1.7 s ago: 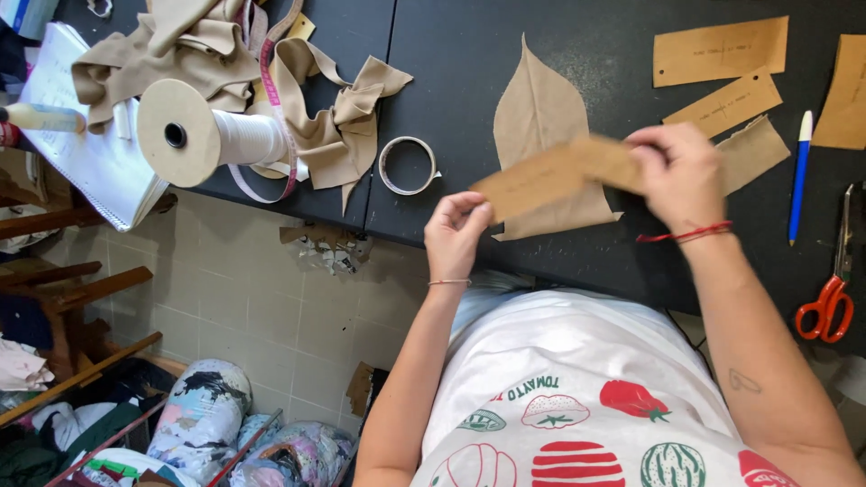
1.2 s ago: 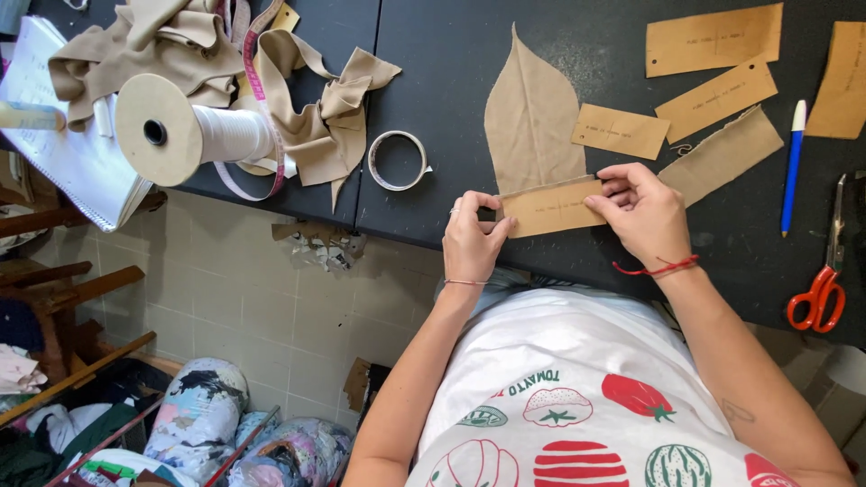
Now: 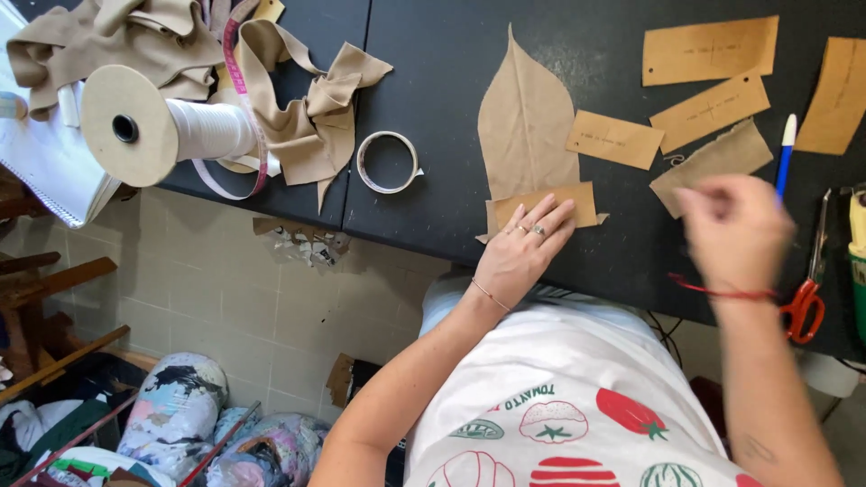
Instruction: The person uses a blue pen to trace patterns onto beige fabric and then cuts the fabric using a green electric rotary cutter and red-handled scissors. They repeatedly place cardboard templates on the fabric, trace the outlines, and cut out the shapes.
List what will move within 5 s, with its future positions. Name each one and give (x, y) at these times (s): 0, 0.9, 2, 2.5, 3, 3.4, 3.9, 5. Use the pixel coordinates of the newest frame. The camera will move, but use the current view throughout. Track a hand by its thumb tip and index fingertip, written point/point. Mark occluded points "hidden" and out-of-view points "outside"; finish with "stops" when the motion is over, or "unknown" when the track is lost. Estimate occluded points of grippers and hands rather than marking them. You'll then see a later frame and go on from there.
blue pen with white cap: (785, 162) (511, 179) (661, 100) (680, 138) (558, 166) (623, 137) (626, 244) (676, 231)
green electric rotary cutter: (858, 264) (858, 264) (858, 264) (858, 264) (858, 264) (858, 264) (858, 264) outside
rectangular cardboard template: (544, 208) (548, 202) (549, 207) (497, 178) (438, 145) stops
small cardboard template: (614, 139) (614, 139) (620, 138) (622, 180) (539, 209) (541, 207) (542, 206) (549, 193)
left hand: (547, 238)/(574, 223) (561, 237)/(563, 232) (532, 225)/(551, 220) (470, 185)/(477, 164) (539, 236)/(548, 228) (543, 240)/(563, 219) (561, 237)/(576, 221) (613, 207)/(630, 196)
right hand: (686, 195)/(702, 191) (498, 217)/(491, 205) (637, 165)/(658, 134) (660, 170)/(657, 163) (562, 189)/(563, 179) (615, 157)/(618, 164) (598, 212)/(598, 204) (846, 282)/outside

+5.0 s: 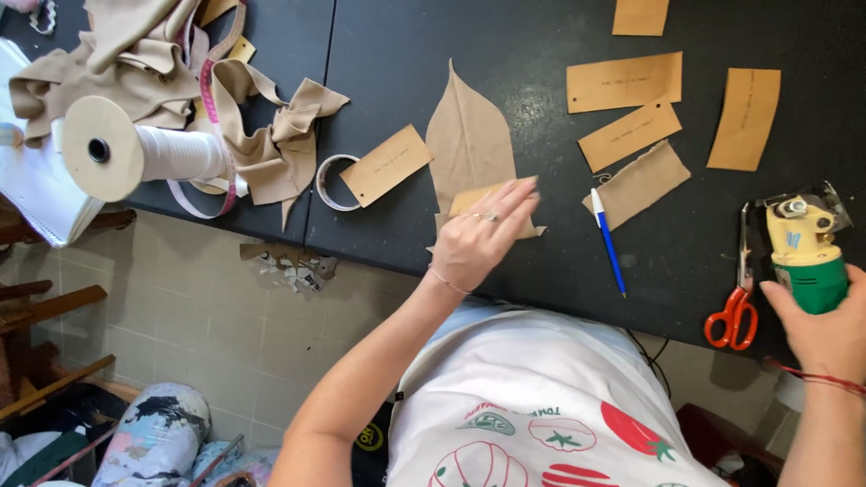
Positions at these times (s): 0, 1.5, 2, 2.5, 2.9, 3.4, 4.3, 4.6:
green electric rotary cutter: (809, 265) (412, 306) (393, 271) (514, 310) (511, 291) (497, 267) (562, 206) (548, 224)
small cardboard template: (480, 202) (578, 153) stops
tiny beige fabric offcut: hidden hidden (429, 230) (402, 216) stops
left hand: (522, 208)/(534, 198) (400, 249)/(392, 257) (390, 250)/(381, 257) (455, 262)/(474, 248) (489, 256)/(494, 236) (485, 255)/(492, 236) (481, 256)/(486, 250) (470, 179)/(464, 147)
right hand: (770, 286)/(841, 269) (439, 318)/(474, 301) (428, 288)/(460, 268) (528, 331)/(561, 312) (521, 313)/(556, 293) (514, 283)/(546, 265) (611, 241)/(605, 195) (590, 253)/(588, 203)

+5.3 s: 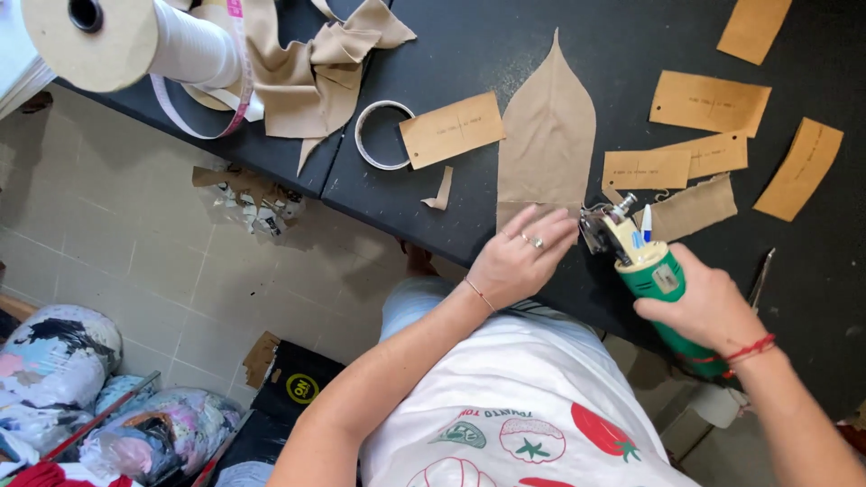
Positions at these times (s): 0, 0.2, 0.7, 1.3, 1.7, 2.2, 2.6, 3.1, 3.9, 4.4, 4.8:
green electric rotary cutter: (649, 272) (659, 241) (656, 197) (623, 194) (594, 191) (566, 190) (614, 226) (796, 332) (806, 349) stops
red-handled scissors: (756, 295) (756, 295) (756, 295) (756, 295) (756, 295) (756, 295) (756, 295) (756, 295) (746, 330) (757, 323) (704, 397)
small beige fabric rectangle: hidden hidden hidden hidden hidden hidden hidden (564, 231) (560, 227) (580, 211) (563, 179)
left hand: (559, 246)/(577, 233) (549, 254)/(571, 236) (545, 258)/(566, 237) (542, 257)/(563, 234) (541, 257)/(561, 235) (537, 256)/(561, 234) (550, 254)/(565, 239) (571, 196)/(563, 195) (557, 234)/(549, 213) (588, 195)/(582, 170) (564, 175)/(553, 131)
right hand: (640, 307)/(651, 260) (659, 282)/(663, 229) (677, 236)/(651, 178) (635, 239)/(625, 184) (610, 230)/(597, 183) (582, 226)/(568, 180) (620, 272)/(596, 209) (756, 339)/(831, 336) (694, 348)/(730, 341) (674, 342)/(684, 330) (740, 433)/(610, 382)

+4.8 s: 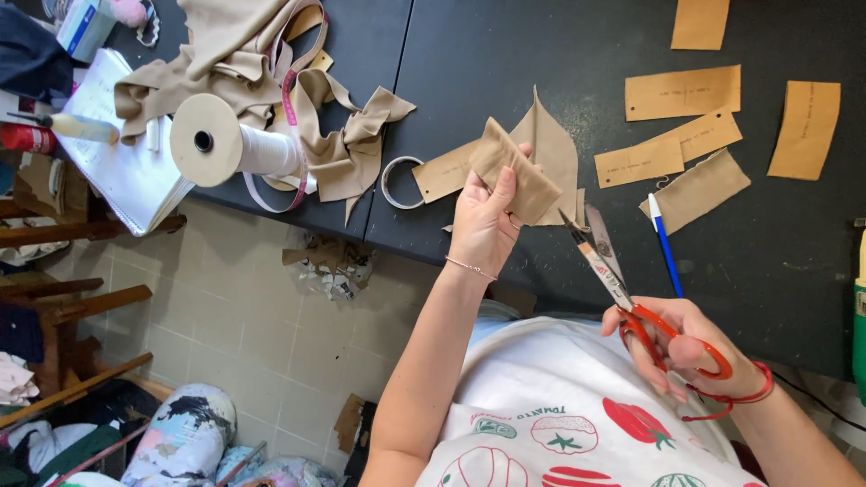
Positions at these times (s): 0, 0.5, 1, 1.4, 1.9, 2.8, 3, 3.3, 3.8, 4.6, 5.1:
red-handled scissors: (626, 304) (626, 299) (611, 281) (601, 277) (587, 267) (562, 260) (561, 249) (589, 239) (761, 272) (821, 256) (825, 201)
small beige fabric rectangle: (517, 176) (530, 186) (536, 197) (544, 208) (548, 214) (532, 224) (538, 232) (481, 209) (532, 192) (600, 156) (566, 93)
small cardboard template: (639, 162) (639, 162) (639, 162) (639, 162) (639, 162) (639, 162) (639, 162) (639, 162) (639, 162) (629, 163) (604, 64)
left hand: (509, 170)/(505, 144) (527, 190)/(525, 161) (537, 209)/(537, 179) (550, 223)/(558, 198) (551, 232)/(553, 210) (539, 243)/(553, 229) (539, 256)/(545, 240) (470, 196)/(469, 192) (551, 172)/(534, 178) (625, 175)/(615, 139) (614, 43)/(601, 46)
right hand: (689, 342)/(604, 341) (676, 335)/(599, 328) (613, 318)/(583, 295) (656, 314)/(569, 301) (643, 301)/(558, 293) (585, 297)/(543, 282) (588, 290)/(543, 278) (607, 297)/(564, 268) (704, 294)/(723, 289) (777, 299)/(790, 287) (730, 184)/(771, 164)

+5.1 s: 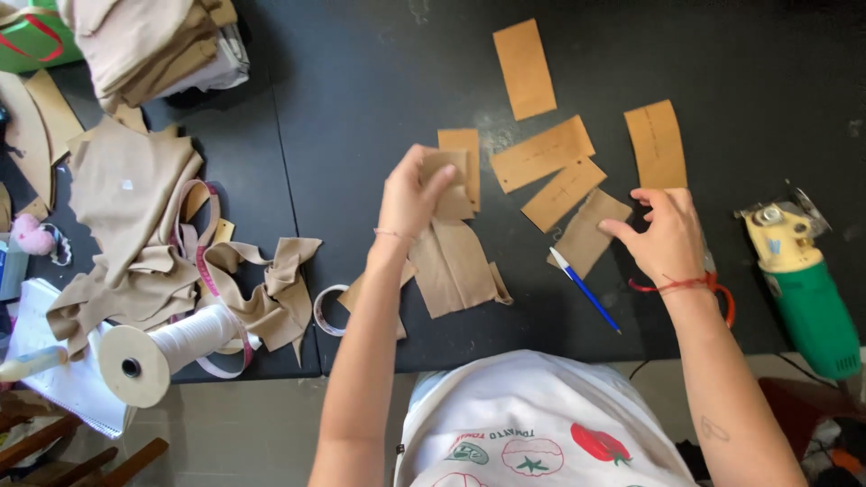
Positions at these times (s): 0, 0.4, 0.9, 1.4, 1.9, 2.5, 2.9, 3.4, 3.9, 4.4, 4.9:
leaf-shaped beige fabric: (452, 265) (452, 265) (452, 265) (452, 265) (452, 265) (452, 265) (452, 265) (431, 275) (230, 455) hidden hidden
small beige fabric rectangle: (447, 183) (417, 116) (413, 123) (417, 59) (421, 44) (413, 38) (404, 58) stops
small cardboard template: (461, 162) (429, 109) (437, 80) stops
narrow cardboard template: (563, 193) (563, 193) (538, 213) (480, 61) outside (462, 4) (450, 47) hidden hidden hidden hidden
frayed beige fabric strip: (590, 231) (578, 231) (559, 208) (504, 59) (483, 20) stops
long L-shaped beige fabric: (257, 308) (257, 308) (257, 308) (257, 308) (257, 308) (257, 308) (257, 308) (257, 308) (257, 308) (250, 317) (276, 378)
left hand: (450, 166)/(442, 169) (413, 120)/(392, 81) (390, 108)/(383, 110) (387, 25)/(380, 1) (431, 64)/(429, 24) (412, 54)/(403, 56) (344, 367)/(343, 367) (380, 352)/(367, 362) (239, 439)/(228, 444) (235, 396)/(233, 389) (188, 390)/(258, 343)
right hand: (610, 229)/(637, 200) (578, 231)/(583, 210) (569, 199)/(584, 189) (490, 22)/outside outside (471, 27)/(457, 0) (464, 282)/(479, 252) (463, 299)/(455, 297) (223, 461)/(194, 458) (229, 318)/(234, 311) (275, 397)/(277, 387)

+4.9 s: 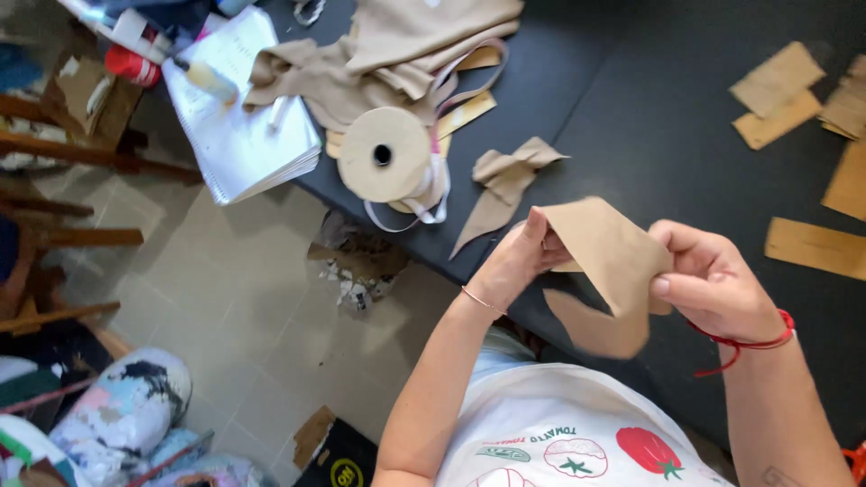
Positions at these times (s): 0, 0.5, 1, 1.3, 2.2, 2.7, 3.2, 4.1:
blue pen with white cap: (794, 384) (794, 384) (794, 384) (794, 384) (780, 316) outside outside (733, 338)
rectangular cardboard template: (601, 249) (601, 249) (601, 249) (601, 249) (601, 249) (577, 247) (659, 214) (684, 236)
curved cardboard template: outside outside outside outside outside outside outside (706, 346)
long L-shaped beige fabric: (609, 264) (766, 357) (751, 340) (720, 324) (785, 339) stops
left hand: (535, 214)/(583, 221) (640, 286)/(638, 264) (638, 284)/(646, 280) (703, 397)/(686, 378) (666, 293)/(673, 285) (643, 265)/(650, 246) (680, 193)/(677, 196) (703, 343)/(710, 336)
right hand: (656, 281)/(651, 274) (817, 393)/(806, 363) (759, 366)/(757, 365) (717, 394)/(723, 390) (777, 339)/(770, 329) outside outside (725, 353)/(731, 349)

